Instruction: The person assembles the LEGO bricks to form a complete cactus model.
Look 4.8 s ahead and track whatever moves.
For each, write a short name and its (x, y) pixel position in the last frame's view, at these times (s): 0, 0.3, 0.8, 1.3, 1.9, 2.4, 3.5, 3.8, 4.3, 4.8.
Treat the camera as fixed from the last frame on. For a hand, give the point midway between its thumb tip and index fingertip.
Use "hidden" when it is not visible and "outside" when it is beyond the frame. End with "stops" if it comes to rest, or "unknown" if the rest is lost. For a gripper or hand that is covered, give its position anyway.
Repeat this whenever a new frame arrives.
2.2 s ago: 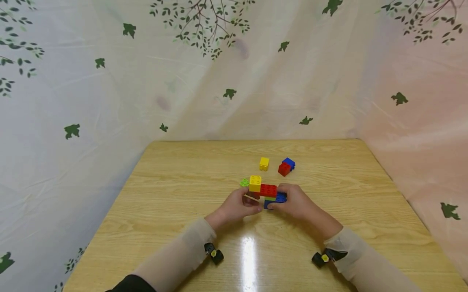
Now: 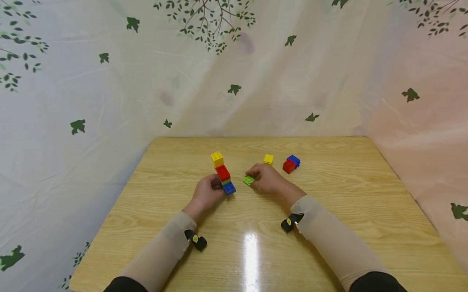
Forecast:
lime green flat LEGO piece: (249, 180) (248, 181) (248, 181) (247, 179) (237, 181) (230, 187) stops
right hand: (249, 179) (248, 182) (248, 182) (247, 180) (237, 181) (231, 187) (229, 189) (230, 189) (231, 188) (250, 179)

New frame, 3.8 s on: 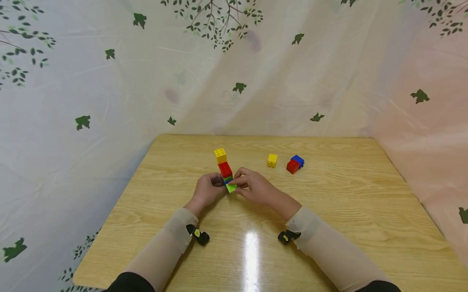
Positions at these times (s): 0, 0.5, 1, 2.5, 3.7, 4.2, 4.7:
red LEGO brick: (292, 166) (292, 166) (292, 166) (292, 168) (280, 170) (262, 174) (253, 177)
right hand: (233, 188) (235, 187) (253, 178) (293, 167) (281, 170) (262, 174) (254, 177)

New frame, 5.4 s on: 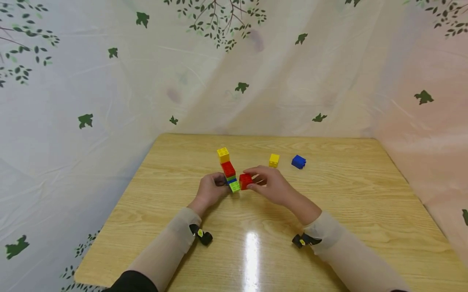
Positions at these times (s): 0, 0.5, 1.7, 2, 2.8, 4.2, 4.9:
red LEGO brick: (246, 181) (240, 185) (237, 188) stops
right hand: (246, 180) (241, 183) (237, 185) (237, 184) (247, 179) (300, 157) (303, 162)

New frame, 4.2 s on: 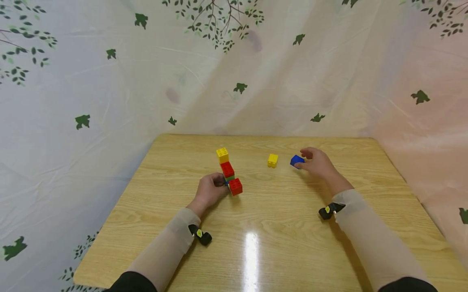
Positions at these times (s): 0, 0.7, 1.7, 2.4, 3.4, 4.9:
blue LEGO brick: (297, 161) (298, 161) (304, 161) (296, 155) (276, 156) (243, 157)
right hand: (298, 157) (302, 162) (303, 159) (296, 153) (276, 157) (244, 156)

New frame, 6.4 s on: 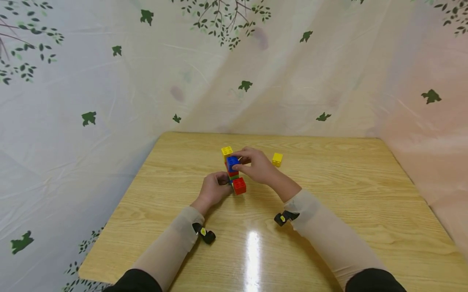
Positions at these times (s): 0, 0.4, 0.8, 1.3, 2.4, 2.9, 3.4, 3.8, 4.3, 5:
right hand: (232, 162) (232, 162) (231, 162) (232, 162) (234, 163) (247, 160) (264, 158) (271, 155) (278, 160) (287, 153)

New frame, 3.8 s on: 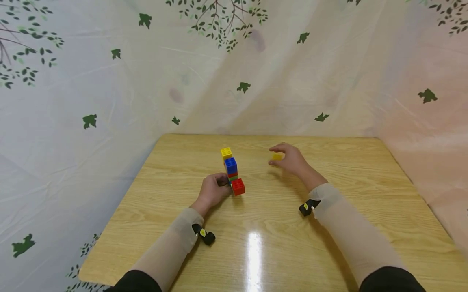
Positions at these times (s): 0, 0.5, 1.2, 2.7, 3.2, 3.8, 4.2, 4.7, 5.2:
yellow LEGO brick: (276, 157) (277, 160) (282, 159) (282, 158) (277, 156) (270, 151) (263, 150) (256, 149) (249, 147)
right hand: (270, 156) (277, 161) (286, 154) (283, 158) (277, 154) (270, 151) (263, 149) (257, 148) (250, 146)

